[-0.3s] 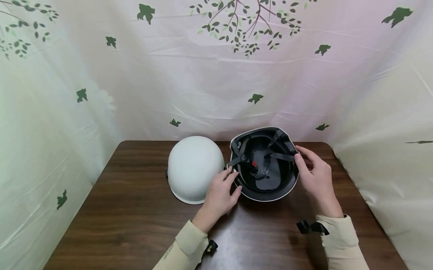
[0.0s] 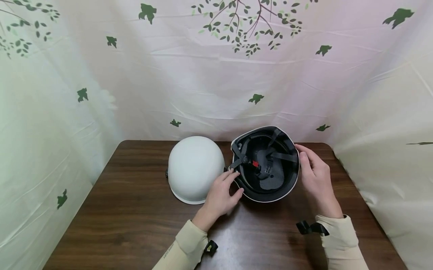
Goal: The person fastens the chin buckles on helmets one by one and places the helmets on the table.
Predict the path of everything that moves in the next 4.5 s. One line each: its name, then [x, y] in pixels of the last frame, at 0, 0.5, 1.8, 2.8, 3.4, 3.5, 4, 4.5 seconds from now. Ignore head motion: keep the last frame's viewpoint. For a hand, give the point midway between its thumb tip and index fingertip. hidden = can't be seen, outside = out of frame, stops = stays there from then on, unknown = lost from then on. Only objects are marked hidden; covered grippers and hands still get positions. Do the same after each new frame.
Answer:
left hand: [244, 182] [248, 183] [252, 183] [282, 155] [292, 160] [292, 161] [286, 163] [279, 159]
right hand: [304, 149] [304, 148] [297, 148] [298, 147] [297, 149] stops

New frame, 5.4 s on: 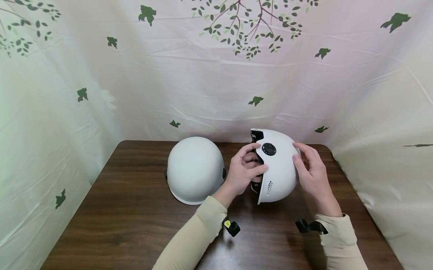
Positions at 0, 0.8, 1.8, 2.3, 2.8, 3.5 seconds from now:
left hand: [269, 157] [259, 154] [250, 159] [250, 161] [249, 165] [251, 170]
right hand: [300, 150] [304, 149] [303, 155] [301, 156] [298, 159] [293, 161]

